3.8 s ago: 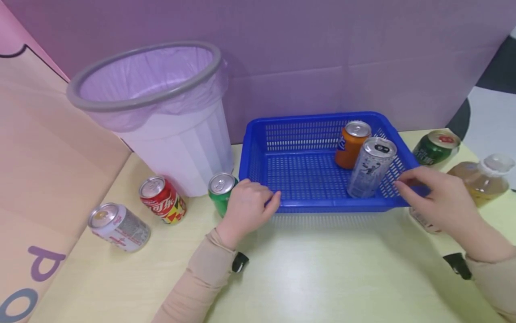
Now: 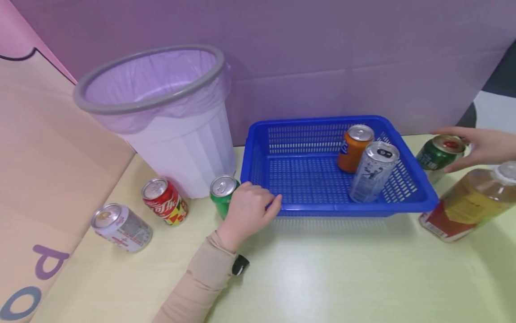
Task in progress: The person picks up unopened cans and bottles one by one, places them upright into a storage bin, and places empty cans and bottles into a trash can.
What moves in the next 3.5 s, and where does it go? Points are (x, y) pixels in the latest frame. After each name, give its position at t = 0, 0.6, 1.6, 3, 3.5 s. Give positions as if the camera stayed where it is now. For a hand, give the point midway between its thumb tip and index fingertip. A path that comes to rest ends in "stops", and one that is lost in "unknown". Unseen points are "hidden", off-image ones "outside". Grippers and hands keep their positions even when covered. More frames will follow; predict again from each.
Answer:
dark green and silver beer can with gold top: (437, 156) (437, 156) (437, 154) hidden (457, 140)

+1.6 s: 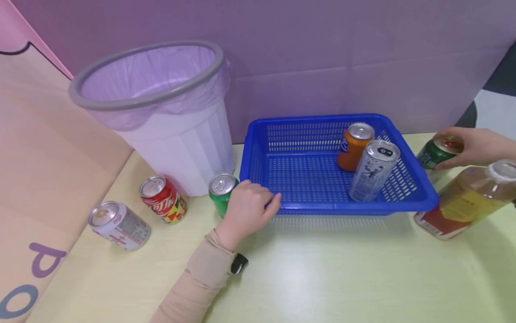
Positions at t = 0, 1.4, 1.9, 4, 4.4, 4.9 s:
dark green and silver beer can with gold top: (438, 153) hidden (458, 138) hidden (432, 154) (400, 164)

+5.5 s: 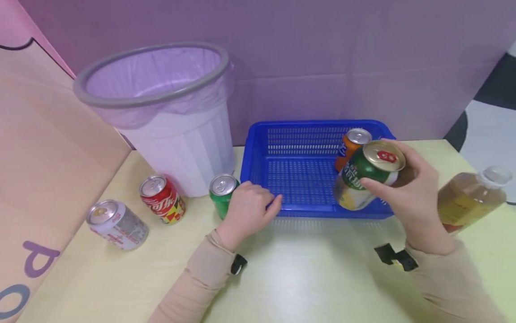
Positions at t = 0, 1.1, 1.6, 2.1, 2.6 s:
dark green and silver beer can with gold top: (368, 175) (343, 175) (349, 150) (337, 127) (328, 121)
right hand: (372, 161) (344, 163) (347, 138) (334, 112) (326, 106)

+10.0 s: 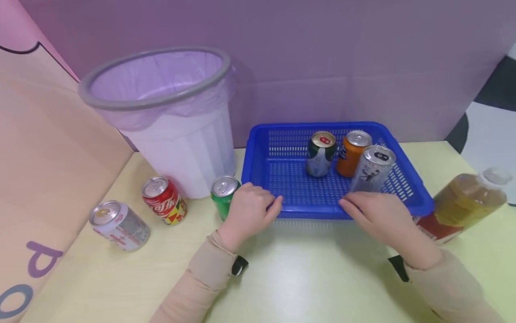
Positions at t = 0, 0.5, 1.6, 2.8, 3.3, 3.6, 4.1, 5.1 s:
left hand: (274, 206) (274, 206) (232, 168) (236, 192) stops

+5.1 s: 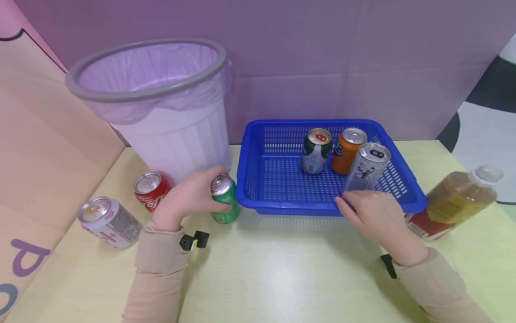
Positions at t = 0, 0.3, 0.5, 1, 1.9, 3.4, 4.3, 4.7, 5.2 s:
bright green soda can: (225, 198) (223, 198) (222, 198) (208, 189) (201, 168) (256, 181) (269, 183) (282, 181) (303, 173)
left hand: (231, 194) (230, 194) (229, 194) (214, 182) (202, 162) (260, 181) (273, 181) (288, 178) (309, 168)

